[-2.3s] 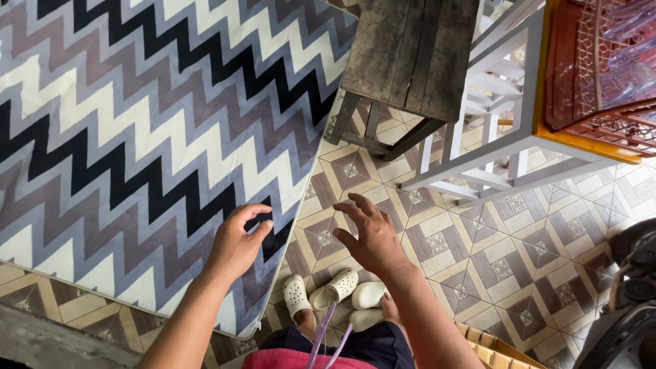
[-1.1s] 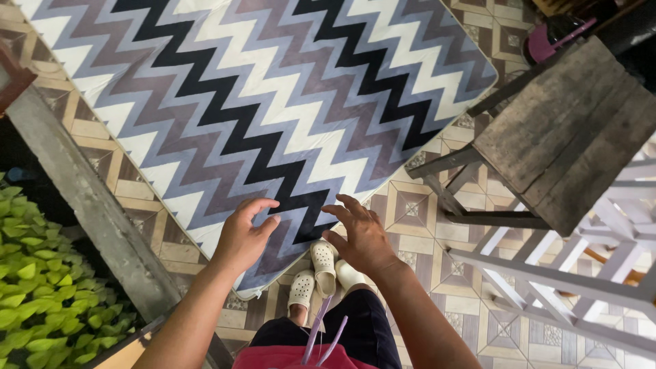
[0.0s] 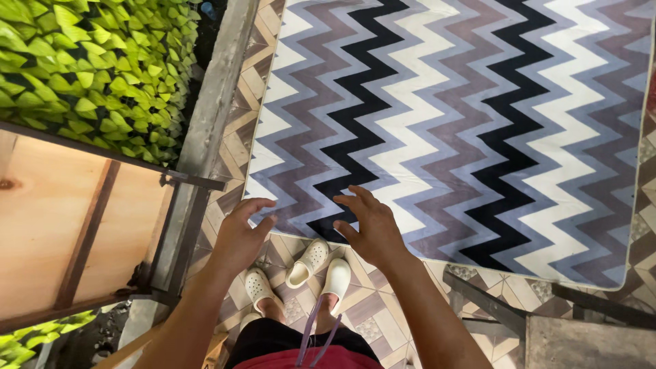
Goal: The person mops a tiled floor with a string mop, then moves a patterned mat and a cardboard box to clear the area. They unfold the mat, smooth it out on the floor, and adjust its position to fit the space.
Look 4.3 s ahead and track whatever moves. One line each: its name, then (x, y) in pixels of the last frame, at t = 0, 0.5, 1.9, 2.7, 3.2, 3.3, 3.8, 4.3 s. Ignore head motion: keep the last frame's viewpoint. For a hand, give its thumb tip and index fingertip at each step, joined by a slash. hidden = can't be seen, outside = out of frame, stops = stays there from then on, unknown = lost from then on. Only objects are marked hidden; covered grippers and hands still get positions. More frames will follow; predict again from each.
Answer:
left hand: (273, 217)/(272, 204) (227, 210)/(224, 195) (234, 216)/(231, 204) (201, 237)/(197, 226) (188, 247)/(181, 234) (197, 252)/(190, 239) (218, 241)/(216, 228) (229, 227)/(221, 207)
right hand: (335, 225)/(339, 198) (328, 204)/(326, 179) (329, 226)/(329, 204) (296, 223)/(293, 202) (274, 221)/(268, 200) (282, 221)/(276, 200) (309, 213)/(308, 190) (318, 212)/(316, 186)

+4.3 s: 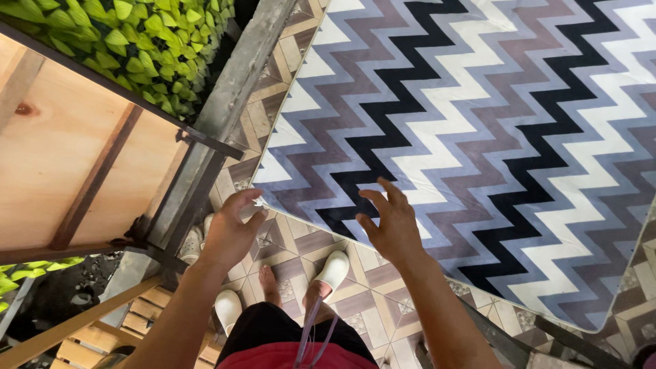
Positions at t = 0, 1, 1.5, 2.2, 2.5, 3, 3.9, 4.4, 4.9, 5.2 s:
zigzag patterned mat: (477, 138) (477, 138) (477, 138) (477, 138) (477, 138) (477, 138) (477, 138) (477, 138) (363, 194) (358, 193)
left hand: (265, 213)/(258, 190) (127, 265)/(94, 246) (173, 285)/(156, 269) (258, 214)/(249, 191) (290, 184)/(289, 161) (285, 160)/(289, 141) (305, 182)/(304, 177) (280, 193)/(279, 191) (265, 192)/(245, 201) (260, 190)/(253, 193)
right hand: (359, 216)/(363, 189) (236, 208)/(244, 148) (275, 218)/(266, 167) (371, 200)/(389, 153) (387, 202)/(406, 164) (357, 201)/(376, 171) (348, 204)/(354, 187) (331, 202)/(334, 190) (331, 202)/(334, 188) (320, 209)/(323, 192)

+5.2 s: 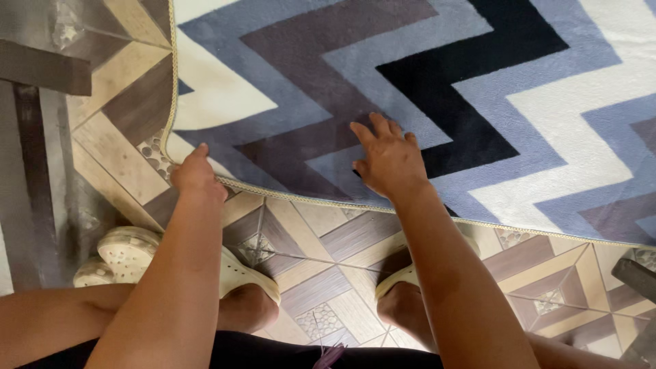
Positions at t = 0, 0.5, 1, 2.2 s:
zigzag patterned mat: (430, 103) (385, 93) (386, 87) (486, 86)
left hand: (204, 144)/(194, 151) (127, 121)/(117, 120) (182, 115)/(191, 123) (329, 97)/(320, 73)
right hand: (353, 167)/(353, 121) (391, 188)/(363, 142) (392, 159)/(383, 135) (400, 167)/(410, 93)

